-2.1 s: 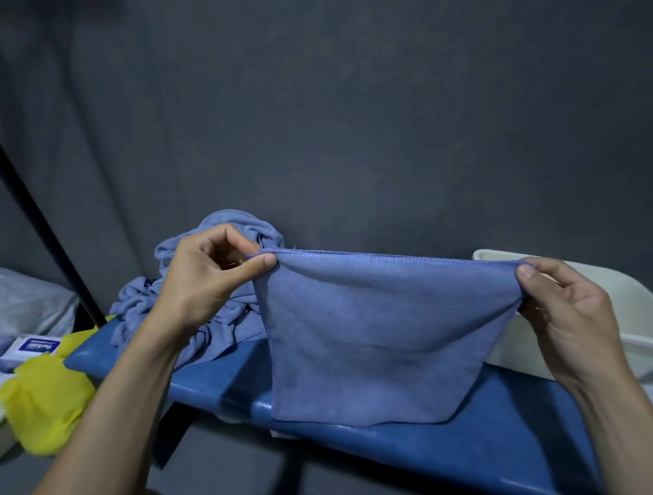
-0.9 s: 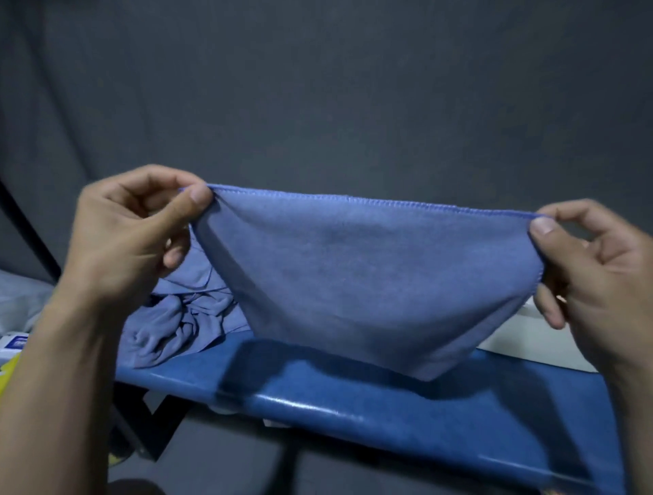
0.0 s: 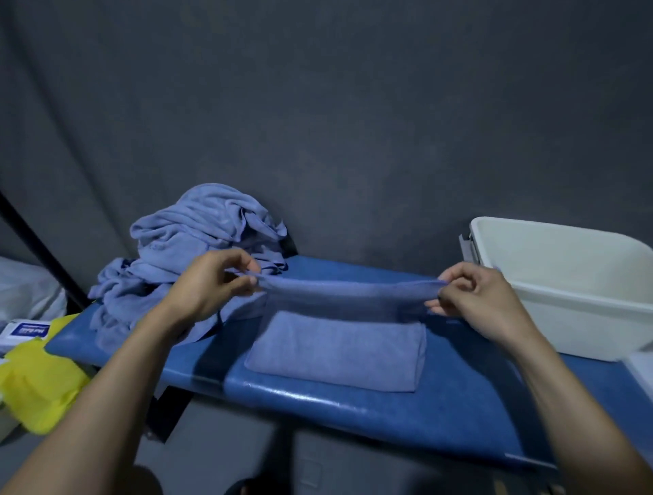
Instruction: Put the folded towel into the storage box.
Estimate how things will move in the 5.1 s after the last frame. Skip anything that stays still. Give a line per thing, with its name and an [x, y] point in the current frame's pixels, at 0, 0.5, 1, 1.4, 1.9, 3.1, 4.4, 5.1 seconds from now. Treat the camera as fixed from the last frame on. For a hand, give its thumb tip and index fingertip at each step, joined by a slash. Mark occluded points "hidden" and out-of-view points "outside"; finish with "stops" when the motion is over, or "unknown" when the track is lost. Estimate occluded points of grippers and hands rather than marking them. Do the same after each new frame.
blue Yoga Fitness towel: [342, 329] [340, 346] [313, 337] [323, 341] [327, 342] [330, 343] [344, 347] [344, 348]
left hand: [254, 279]/[255, 280] [231, 357]/[246, 363] [412, 361]/[403, 331] [388, 329]/[371, 336] [388, 335]/[380, 339] [413, 354]/[407, 358] [263, 370]/[269, 361] [261, 380]/[265, 371]
right hand: [447, 293]/[440, 289] [449, 366]/[441, 363] [414, 328]/[412, 327] [426, 361]/[423, 357] [413, 388]/[431, 385] [413, 362]/[407, 334] [418, 394]/[432, 392] [420, 397]/[431, 392]

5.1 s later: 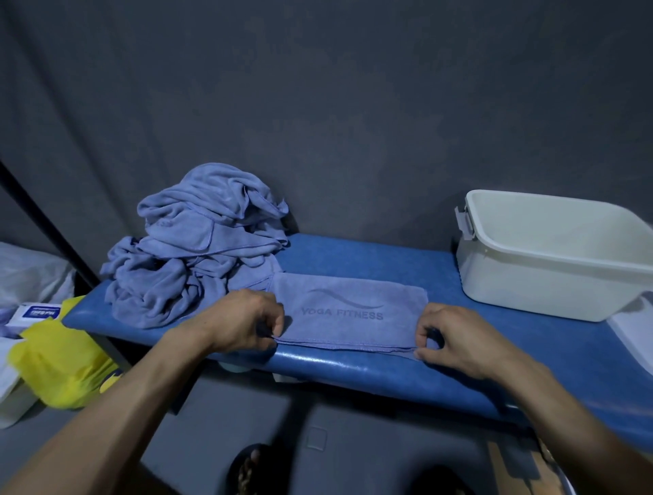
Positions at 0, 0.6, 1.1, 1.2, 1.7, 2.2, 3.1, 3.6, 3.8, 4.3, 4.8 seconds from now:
blue Yoga Fitness towel: [347, 312] [346, 312] [345, 314] [345, 314] [346, 313] [354, 329] [353, 325] [349, 327] [349, 328] [338, 297] [345, 297]
left hand: [270, 343]/[274, 334] [265, 309]/[272, 310] [267, 329]/[267, 333] [272, 333]/[270, 333] [264, 330]/[269, 333] [285, 275]/[283, 285] [292, 287]/[279, 292] [264, 303]/[271, 305] [266, 319]/[266, 318] [290, 333]/[294, 336] [292, 338]/[297, 347]
right hand: [418, 354]/[429, 349] [436, 348]/[435, 341] [435, 359]/[429, 354] [435, 366]/[430, 356] [435, 353]/[429, 348] [436, 293]/[429, 289] [417, 292]/[424, 298] [410, 285]/[423, 294] [412, 273]/[420, 279] [327, 304]/[333, 274] [367, 385]/[341, 342]

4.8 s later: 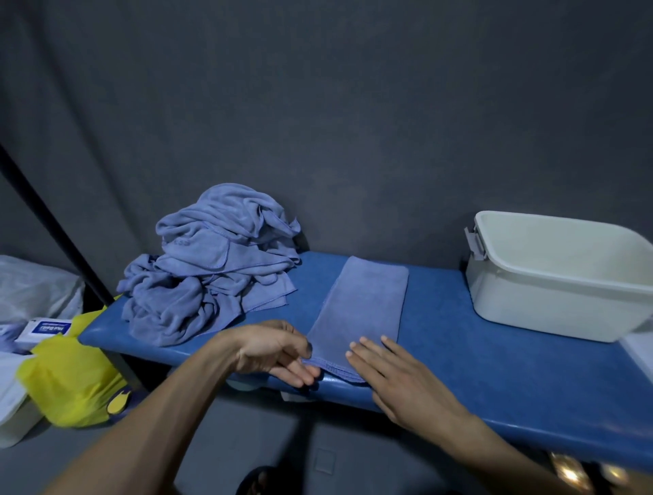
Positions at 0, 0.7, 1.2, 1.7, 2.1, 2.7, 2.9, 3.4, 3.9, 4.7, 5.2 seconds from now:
left hand: [308, 357]/[313, 366] [340, 391]/[349, 360] [344, 378]/[342, 370] [336, 327]/[317, 345] [337, 323]/[320, 337] [339, 329]/[344, 330] [338, 356]/[344, 330] [332, 337]/[328, 336] [330, 319]/[315, 335] [334, 336]/[339, 321] [332, 326]/[329, 322]
right hand: [382, 406]/[356, 361] [397, 384]/[383, 366] [406, 382]/[400, 370] [402, 334]/[417, 351] [402, 333]/[419, 344] [400, 350]/[388, 345] [393, 364]/[386, 340] [400, 342]/[399, 344] [401, 324]/[418, 339] [390, 329]/[387, 326] [397, 333]/[390, 322]

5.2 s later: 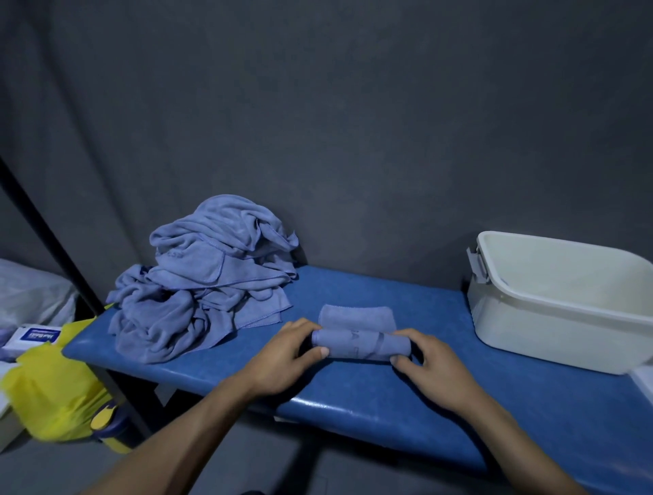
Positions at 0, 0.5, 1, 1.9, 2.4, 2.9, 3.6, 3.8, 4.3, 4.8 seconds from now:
blue Yoga Fitness towel: [359, 339] [361, 345] [362, 337] [363, 349] [372, 343] [402, 320] [442, 320] [451, 306] [550, 252] [509, 288]
left hand: [326, 348]/[324, 343] [324, 328]/[321, 346] [328, 311]/[312, 331] [344, 314]/[322, 324] [346, 311]/[333, 322] [381, 271]/[385, 285] [444, 269]/[443, 271] [454, 252]/[452, 252] [529, 199]/[525, 200] [496, 252]/[499, 241]
right hand: [394, 357]/[387, 346] [396, 330]/[420, 355] [389, 316]/[407, 342] [377, 331]/[379, 338] [394, 316]/[406, 341] [424, 306]/[417, 302] [442, 292]/[435, 300] [452, 276]/[445, 286] [553, 219]/[533, 239] [519, 279]/[511, 291]

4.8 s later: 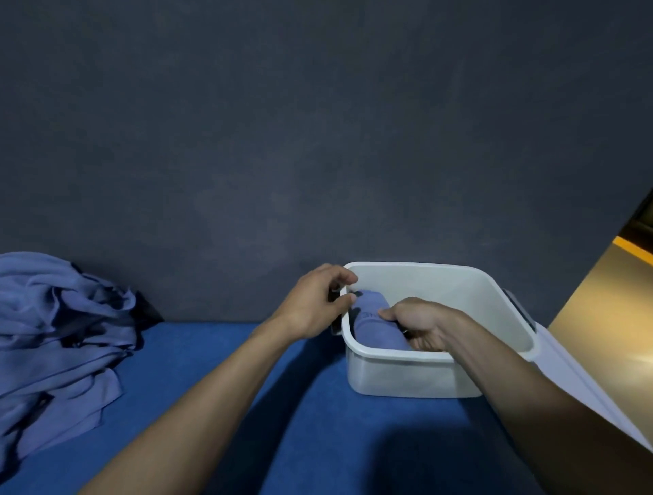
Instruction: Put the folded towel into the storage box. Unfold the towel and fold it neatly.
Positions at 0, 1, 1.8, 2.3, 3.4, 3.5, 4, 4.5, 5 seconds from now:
left hand: [351, 294]/[355, 280] [365, 289]/[372, 300] [374, 291]/[381, 296] [371, 324]/[385, 304] [371, 311]/[391, 324] [372, 310]/[396, 314] [367, 294]/[380, 292] [357, 285]/[374, 291] [230, 323]/[264, 304]
right hand: [384, 314]/[378, 327] [371, 328]/[376, 321] [378, 340]/[389, 317] [375, 344]/[381, 320] [396, 352]/[402, 346] [400, 358]/[407, 352] [390, 357]/[378, 305] [382, 347]/[373, 303] [289, 309]/[286, 276]

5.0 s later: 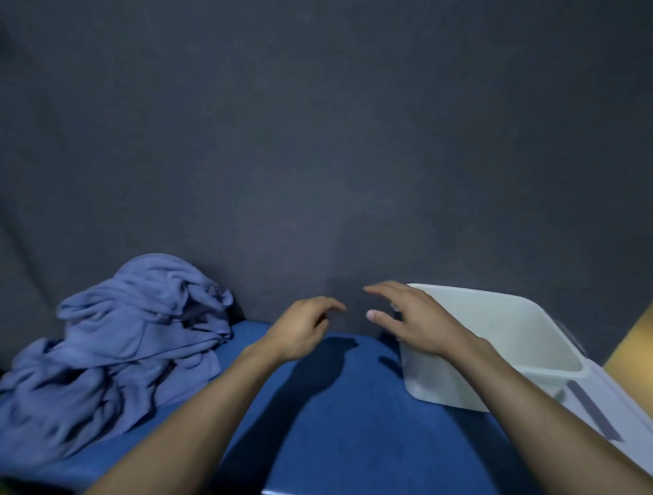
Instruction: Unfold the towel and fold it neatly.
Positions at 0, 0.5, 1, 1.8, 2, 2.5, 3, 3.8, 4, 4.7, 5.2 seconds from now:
crumpled blue towel: [141, 292] [141, 292] [157, 288] [278, 368] [307, 384] [317, 397] [301, 374] [289, 431] [280, 402] [318, 458] [307, 465]
left hand: [318, 319]/[343, 308] [155, 326]/[150, 309] [199, 287]/[189, 295] [267, 321]/[271, 324] [270, 368]/[267, 365] [256, 386]/[256, 395] [161, 341]/[176, 345] [270, 321]/[269, 335] [257, 320]/[257, 339] [297, 414]/[307, 411] [294, 382]/[298, 382]
right hand: [370, 311]/[365, 286] [248, 355]/[246, 332] [261, 361]/[260, 339] [275, 332]/[261, 334] [306, 326]/[288, 328] [357, 329]/[342, 328] [357, 341]/[346, 336] [306, 362]/[304, 363] [307, 370]/[310, 378] [343, 355]/[327, 341] [311, 376]/[310, 331]

